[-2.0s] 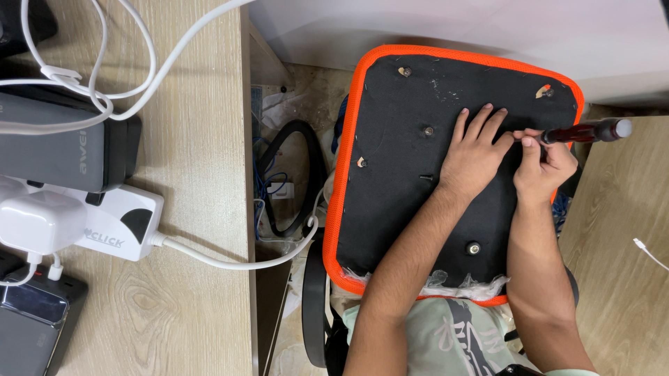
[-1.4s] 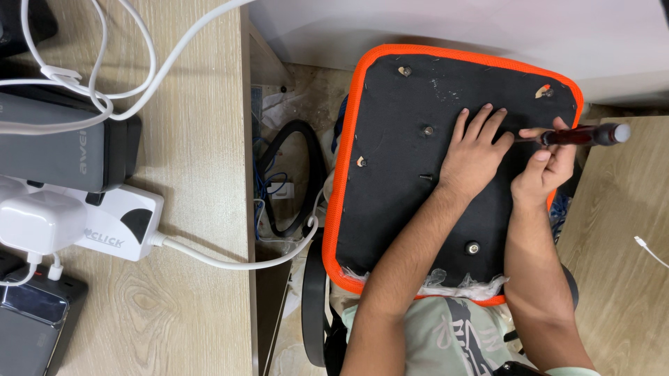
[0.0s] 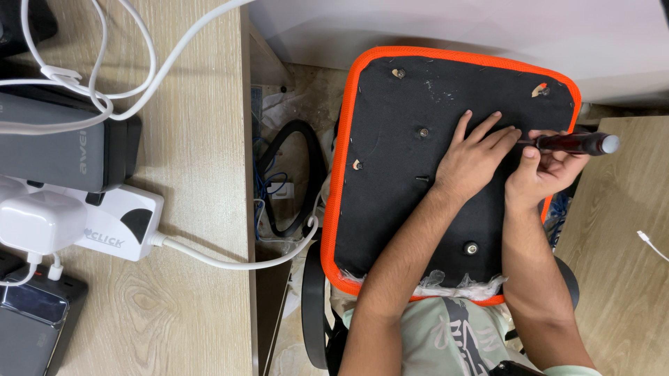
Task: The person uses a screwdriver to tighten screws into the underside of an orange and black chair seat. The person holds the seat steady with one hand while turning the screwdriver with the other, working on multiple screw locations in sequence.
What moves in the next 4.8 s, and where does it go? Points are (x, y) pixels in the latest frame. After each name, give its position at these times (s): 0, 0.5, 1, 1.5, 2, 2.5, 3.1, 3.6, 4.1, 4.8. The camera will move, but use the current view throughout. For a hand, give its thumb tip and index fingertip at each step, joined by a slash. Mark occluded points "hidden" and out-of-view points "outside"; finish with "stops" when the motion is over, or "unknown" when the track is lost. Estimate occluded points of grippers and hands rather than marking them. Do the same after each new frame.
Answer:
red-handled screwdriver: (568, 143) (567, 145) (572, 146) (571, 151) (569, 150) (571, 144) (575, 145) (576, 144) (576, 145) (582, 148)
right hand: (530, 147)/(562, 138) (540, 151)/(547, 135) (539, 150)/(555, 126) (539, 153)/(549, 129) (532, 144)/(546, 130) (543, 148)/(548, 135) (552, 152)/(550, 126) (553, 151)/(561, 129) (547, 151)/(564, 130) (555, 153)/(568, 133)

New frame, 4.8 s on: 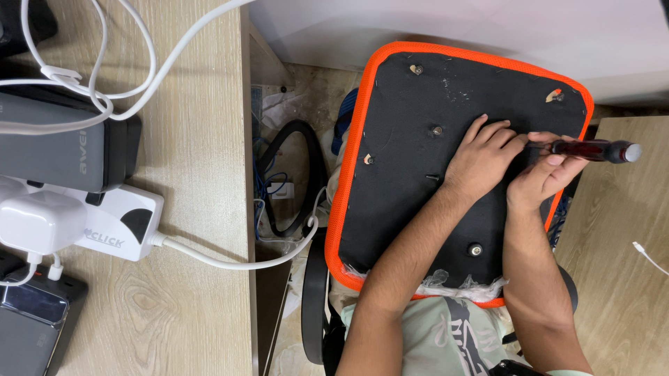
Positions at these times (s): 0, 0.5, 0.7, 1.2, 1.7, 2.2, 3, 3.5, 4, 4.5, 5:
red-handled screwdriver: (583, 149) (586, 149) (581, 155) (570, 155) (540, 161) (600, 137) (600, 174) (595, 169) (596, 157) (594, 153) (580, 150)
left hand: (512, 150)/(519, 137) (520, 150)/(526, 140) (527, 150)/(523, 142) (527, 148)/(522, 142) (519, 148)/(517, 141) (503, 149)/(509, 137) (528, 149)/(528, 142) (529, 148)/(528, 143) (530, 147)/(526, 147) (543, 143)/(541, 142) (533, 145)/(533, 146)
right hand: (557, 154)/(569, 134) (560, 155)/(571, 136) (544, 158)/(572, 141) (545, 160)/(566, 145) (520, 168)/(556, 143) (581, 149)/(576, 120) (571, 166)/(602, 134) (555, 156)/(579, 123) (548, 140)/(549, 120) (547, 140)/(547, 117) (537, 140)/(536, 127)

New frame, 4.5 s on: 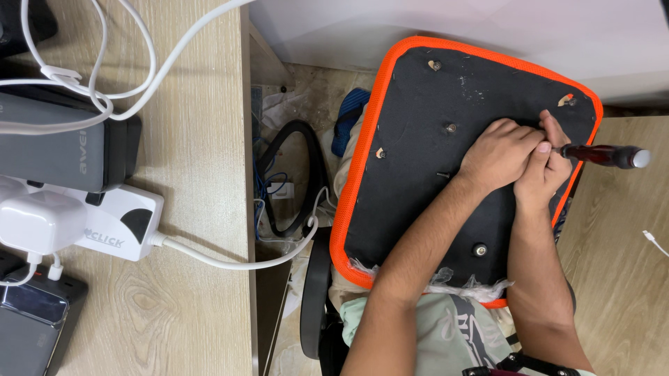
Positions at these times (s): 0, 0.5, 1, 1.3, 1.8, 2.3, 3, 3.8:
red-handled screwdriver: (592, 154) (577, 151) (593, 149) (592, 145) (598, 155) (588, 148) (594, 151) (603, 149)
left hand: (541, 144)/(539, 142) (531, 146)/(531, 147) (522, 146)/(527, 142) (522, 149)/(534, 138) (521, 149)/(533, 140) (523, 148)/(537, 128) stops
right hand: (545, 140)/(545, 118) (535, 141)/(534, 128) (547, 143)/(546, 139) (548, 142)/(550, 138) stops

